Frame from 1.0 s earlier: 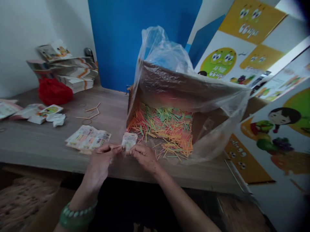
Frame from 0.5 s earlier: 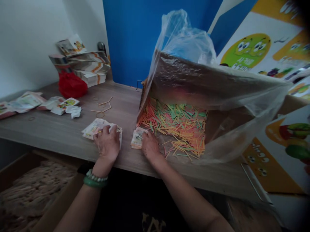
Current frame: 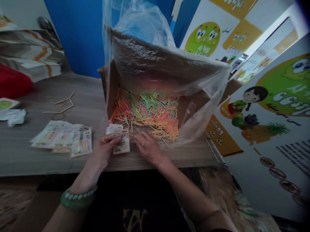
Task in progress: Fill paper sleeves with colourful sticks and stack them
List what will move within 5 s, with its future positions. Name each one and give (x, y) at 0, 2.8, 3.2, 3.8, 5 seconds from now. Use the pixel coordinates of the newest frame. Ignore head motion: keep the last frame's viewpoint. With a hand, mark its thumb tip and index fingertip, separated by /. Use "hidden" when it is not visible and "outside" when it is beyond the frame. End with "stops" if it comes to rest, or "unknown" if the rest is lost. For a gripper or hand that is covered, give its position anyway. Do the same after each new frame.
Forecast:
printed paper sleeve: (121, 142) hidden (138, 132) (130, 142) (127, 146)

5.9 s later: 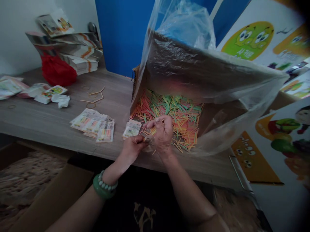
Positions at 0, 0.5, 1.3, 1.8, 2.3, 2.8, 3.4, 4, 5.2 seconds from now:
printed paper sleeve: (147, 143) (147, 143) (148, 145) (150, 150) (150, 149) (149, 147) (145, 141) (128, 137) (100, 129)
bunch of colourful sticks: (152, 135) (152, 136) (156, 136) (156, 136) (157, 137) (152, 140) (147, 140) hidden hidden
left hand: (150, 143)/(140, 148) (152, 145)/(145, 149) (151, 147)/(147, 149) (154, 150)/(150, 152) unknown
right hand: (158, 118)/(157, 121) (158, 124)/(156, 127) (163, 126)/(161, 129) (164, 125)/(162, 128) (164, 126)/(162, 129) (157, 129)/(156, 133) (154, 135)/(150, 131) (140, 141)/(139, 144) (137, 131)/(138, 130)

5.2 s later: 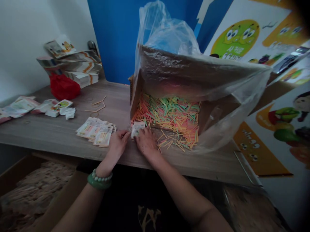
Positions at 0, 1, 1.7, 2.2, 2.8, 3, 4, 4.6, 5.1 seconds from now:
printed paper sleeve: (138, 130) (142, 129) (147, 143) (146, 148) (148, 149) (149, 148) (149, 145) (142, 148) (139, 146)
bunch of colourful sticks: hidden hidden hidden (170, 130) (156, 135) (155, 136) (149, 139) (143, 148) hidden
left hand: (131, 133)/(132, 136) (140, 131)/(137, 133) (145, 140)/(145, 135) (147, 143)/(145, 140) (149, 144)/(149, 142) (150, 144)/(149, 144) (151, 144)/(149, 146) (146, 139)/(146, 139) (142, 141)/(144, 140)
right hand: (139, 134)/(139, 133) (139, 135)/(137, 135) (195, 137)/(191, 135) (171, 130)/(169, 129) (159, 133)/(159, 133) (159, 135)/(158, 134) (150, 135)/(149, 137) (146, 138)/(143, 134) (142, 144)/(144, 149)

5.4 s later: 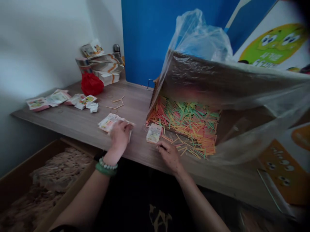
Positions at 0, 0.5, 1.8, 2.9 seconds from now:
printed paper sleeve: (154, 133) (154, 132) (156, 135) (162, 157)
left hand: (130, 126)/(131, 130) (140, 131)/(141, 130) (149, 136)/(151, 136) (157, 154)/(161, 148)
right hand: (159, 148)/(156, 149) (158, 137)/(154, 136) (179, 144)/(175, 138) (189, 151)/(185, 146)

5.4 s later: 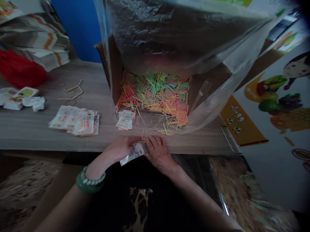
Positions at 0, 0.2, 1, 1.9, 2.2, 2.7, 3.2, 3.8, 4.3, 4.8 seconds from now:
printed paper sleeve: (132, 153) (130, 153) (120, 152) (138, 148) (152, 145) (137, 128) (138, 134) (138, 134) (140, 137) (140, 141)
bunch of colourful sticks: (144, 140) (141, 144) (140, 154) (149, 134) (148, 132) (150, 131) (149, 132) (143, 122) (143, 126) (147, 124)
right hand: (143, 154)/(144, 139) (145, 152)/(142, 143) (145, 152)/(141, 153) (149, 134)/(147, 136) (140, 134)/(141, 133) (144, 131)/(146, 132) (148, 133)/(146, 134) (150, 110)/(149, 114) (150, 114)/(149, 118) (152, 112)/(153, 115)

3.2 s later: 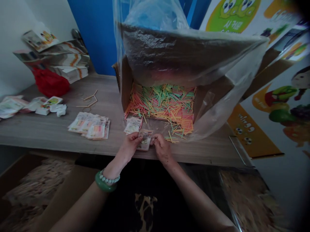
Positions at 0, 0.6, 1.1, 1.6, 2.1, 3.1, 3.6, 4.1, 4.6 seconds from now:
printed paper sleeve: (145, 140) (145, 140) (146, 143) (146, 146) (147, 146) (143, 144) (137, 137) (99, 127) (94, 127)
bunch of colourful sticks: (155, 138) (150, 129) (150, 132) (153, 130) (151, 133) hidden hidden hidden hidden
left hand: (147, 137)/(143, 140) (149, 139)/(144, 143) (151, 141)/(145, 143) (151, 143)/(145, 146) (150, 143)/(146, 145) (149, 139)/(149, 142) (138, 134)/(140, 134) (96, 118)/(99, 119) (125, 130)/(127, 130)
right hand: (154, 140)/(152, 141) (157, 118)/(155, 121) (156, 122)/(156, 125) (159, 119)/(159, 123) (157, 122)/(157, 125) (143, 130)/(144, 135) (141, 136)/(144, 141) (134, 128)/(137, 127) (144, 128)/(144, 120)

